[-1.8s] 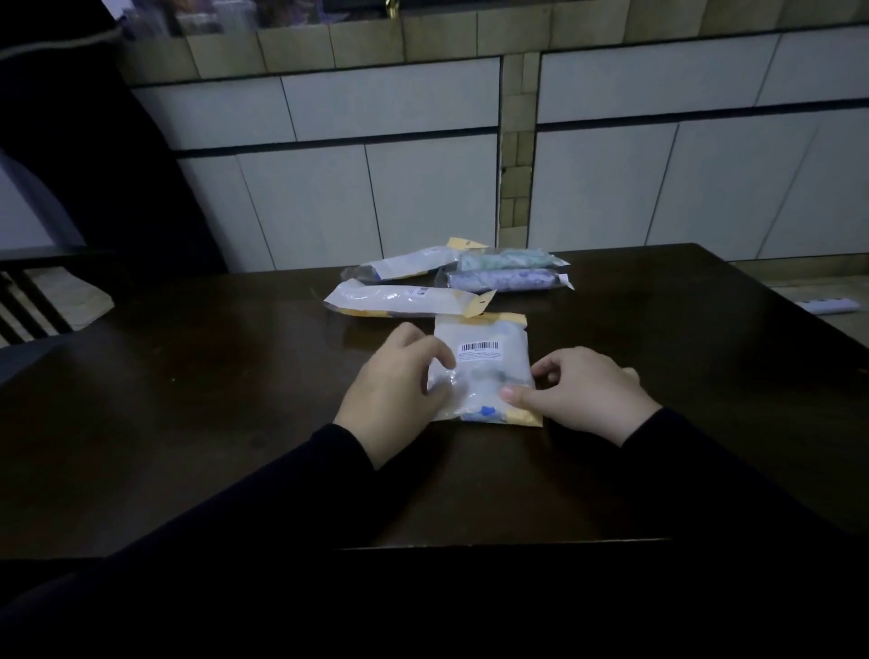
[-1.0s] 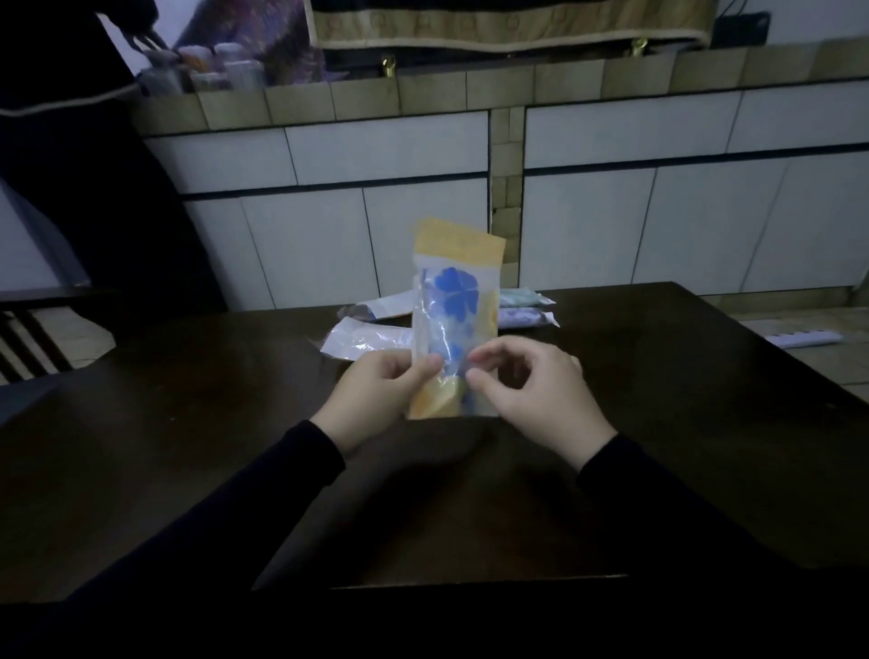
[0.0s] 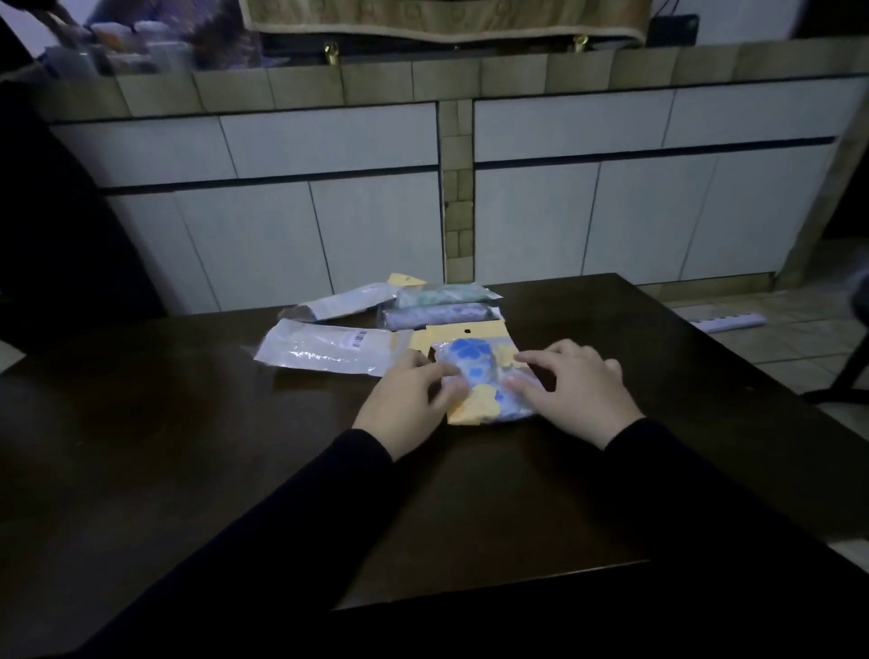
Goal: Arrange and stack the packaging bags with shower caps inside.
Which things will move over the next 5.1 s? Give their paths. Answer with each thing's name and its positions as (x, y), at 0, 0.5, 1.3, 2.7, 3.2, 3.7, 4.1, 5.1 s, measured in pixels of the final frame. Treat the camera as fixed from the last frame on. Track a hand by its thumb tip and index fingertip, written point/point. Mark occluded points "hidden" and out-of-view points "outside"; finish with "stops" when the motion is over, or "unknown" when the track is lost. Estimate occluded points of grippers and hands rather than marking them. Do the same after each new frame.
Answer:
yellow-topped bag with blue floral shower cap: (482, 370) (487, 362) (497, 358) stops
yellow-topped bag with pink shower cap: (339, 349) (339, 349) (347, 345) (289, 345) (288, 356) (305, 360) (289, 359) (289, 335)
left hand: (466, 383)/(463, 374) (474, 384)/(469, 363) (254, 379)/(258, 351) (239, 351)/(242, 362) (256, 353)/(255, 371) (277, 366)/(258, 388) (280, 367)/(277, 376) (282, 331)/(278, 346)
right hand: (506, 373)/(515, 353) (496, 375)/(506, 354) (279, 372)/(287, 342) (301, 360)/(309, 375) (308, 351)/(323, 368) (325, 359)/(346, 376) (304, 350)/(320, 342) (351, 337)/(338, 361)

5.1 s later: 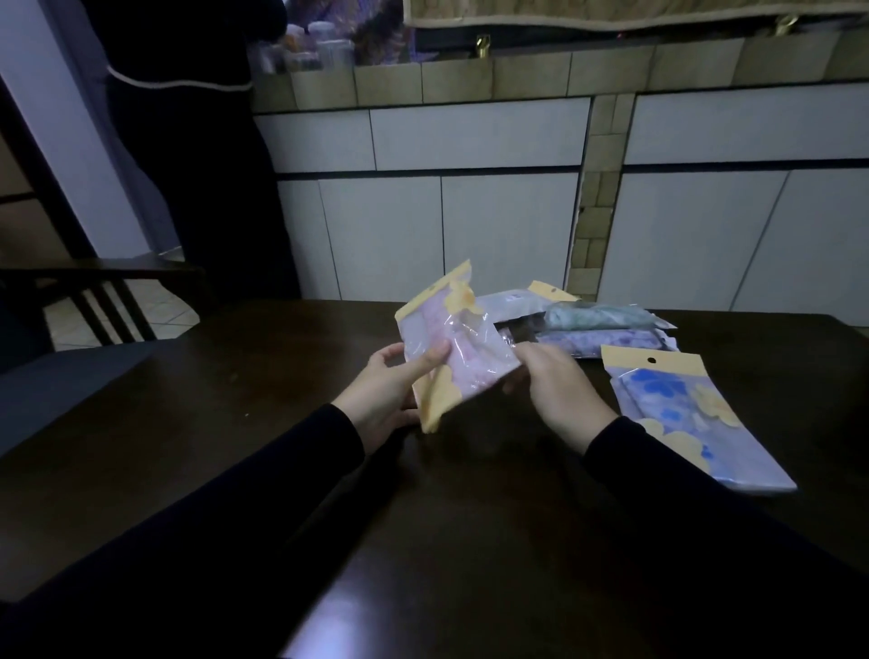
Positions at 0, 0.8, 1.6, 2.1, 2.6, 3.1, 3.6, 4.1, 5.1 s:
yellow-topped bag with pink shower cap: (455, 345) (465, 321) (507, 346) (621, 406) (644, 416) (634, 418) stops
yellow-topped bag with blue mottled shower cap: (516, 303) (516, 303) (516, 303) (516, 303) (516, 303) (516, 303) (478, 279) (458, 280) (436, 305)
left hand: (454, 342)/(431, 351) (440, 355)/(445, 361) (477, 374)/(459, 344) (588, 421)/(576, 407) (608, 424)/(600, 408) (463, 349)/(443, 314) (448, 343)/(444, 302) (428, 325)/(428, 317) (414, 319)/(412, 334)
right hand: (518, 357)/(503, 382) (495, 350)/(486, 365) (548, 360)/(554, 368) (663, 408)/(668, 415) (690, 414)/(702, 399) (522, 328)/(520, 320) (470, 324)/(472, 297) (460, 318)/(457, 318) (457, 316)/(458, 338)

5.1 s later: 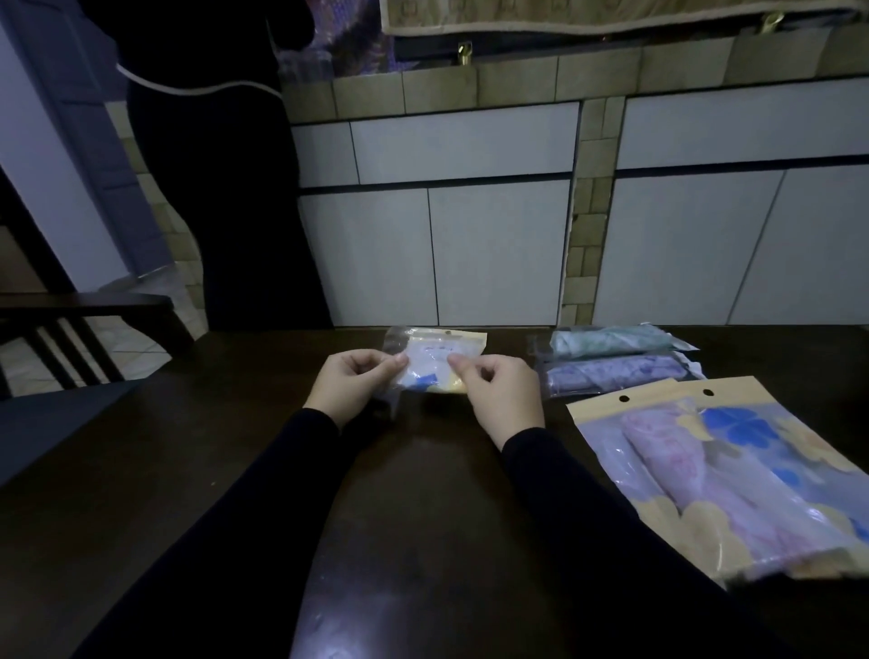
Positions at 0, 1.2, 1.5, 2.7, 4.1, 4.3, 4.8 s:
yellow-topped bag with blue mottled shower cap: (434, 361) (423, 322) (420, 322) (440, 314) (601, 501) stops
clear bag with purple shower cap: (615, 374) (615, 374) (615, 374) (615, 374) (615, 374) (615, 374) (575, 371)
left hand: (407, 356)/(405, 373) (402, 371)/(393, 334) (400, 362)/(399, 360) (413, 356)/(408, 355) (519, 385)/(517, 390) (513, 386)/(519, 372) (520, 369)/(531, 369)
right hand: (456, 352)/(458, 375) (440, 363)/(440, 360) (443, 343)/(440, 360) (460, 348)/(460, 350) (605, 371)/(620, 372) (582, 368)/(580, 356) (547, 364)/(545, 354)

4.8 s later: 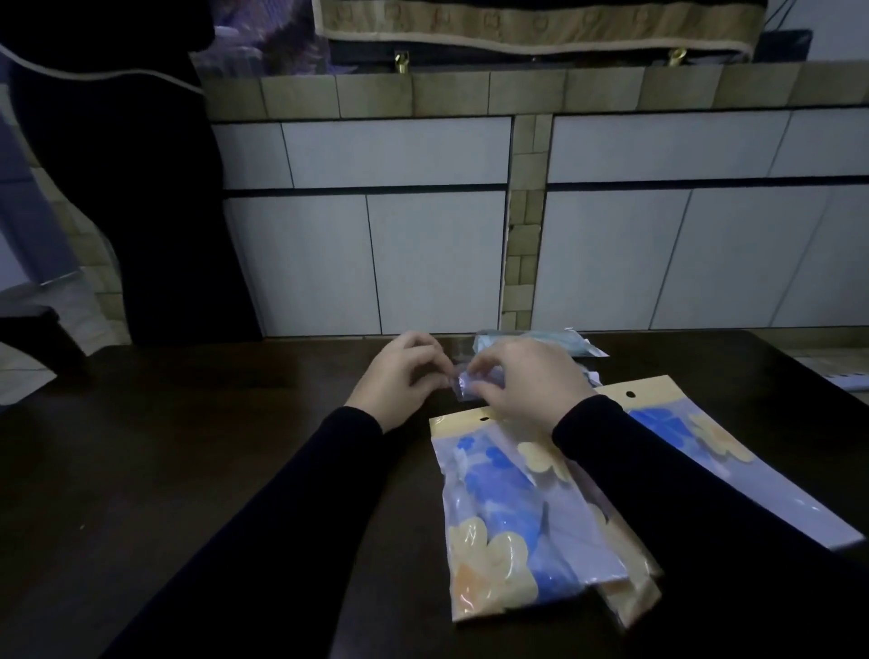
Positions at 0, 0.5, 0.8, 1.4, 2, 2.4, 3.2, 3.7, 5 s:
clear bag with purple shower cap: (478, 383) (426, 346) (412, 365) (405, 382) (415, 363) (410, 332) (411, 291) (408, 346) (467, 484)
left hand: (444, 380)/(453, 379) (406, 357)/(391, 325) (398, 350)/(394, 336) (387, 344)/(394, 364) (399, 368)/(400, 379) (397, 367)/(382, 345) (416, 364)/(416, 352) (396, 392)/(385, 362) (436, 395)/(441, 383)
right hand: (466, 375)/(465, 364) (423, 336)/(425, 323) (411, 336)/(407, 326) (411, 345)/(408, 367) (416, 381)/(439, 360) (418, 366)/(421, 368) (392, 348)/(401, 357) (428, 383)/(417, 388) (527, 402)/(527, 373)

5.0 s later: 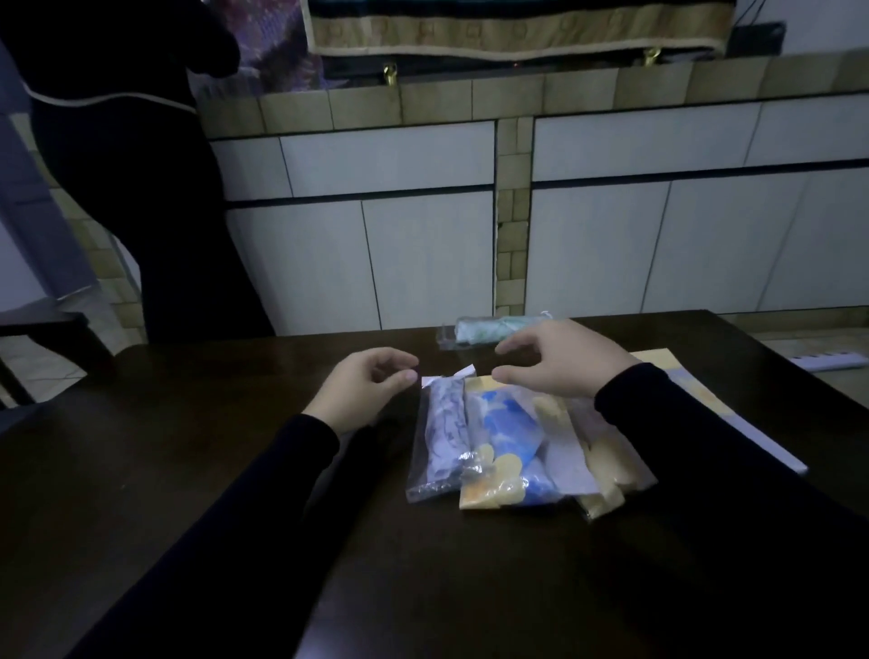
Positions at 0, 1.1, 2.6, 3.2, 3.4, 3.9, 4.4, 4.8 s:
clear bag with green shower cap: (493, 330) (452, 310) (449, 334) (434, 274) (432, 269) (424, 275) (457, 274) (408, 316)
left hand: (416, 371)/(420, 362) (441, 323)/(437, 312) (442, 331)/(436, 347) (434, 313)/(423, 319) (429, 318)/(394, 313) (430, 322)/(420, 317) (440, 331)/(447, 316) (392, 354)/(395, 342)
right hand: (490, 372)/(493, 350) (448, 342)/(452, 298) (455, 332)/(460, 347) (447, 319)/(460, 331) (449, 317)/(473, 303) (454, 313)/(461, 315) (448, 305)/(450, 323) (425, 353)/(427, 358)

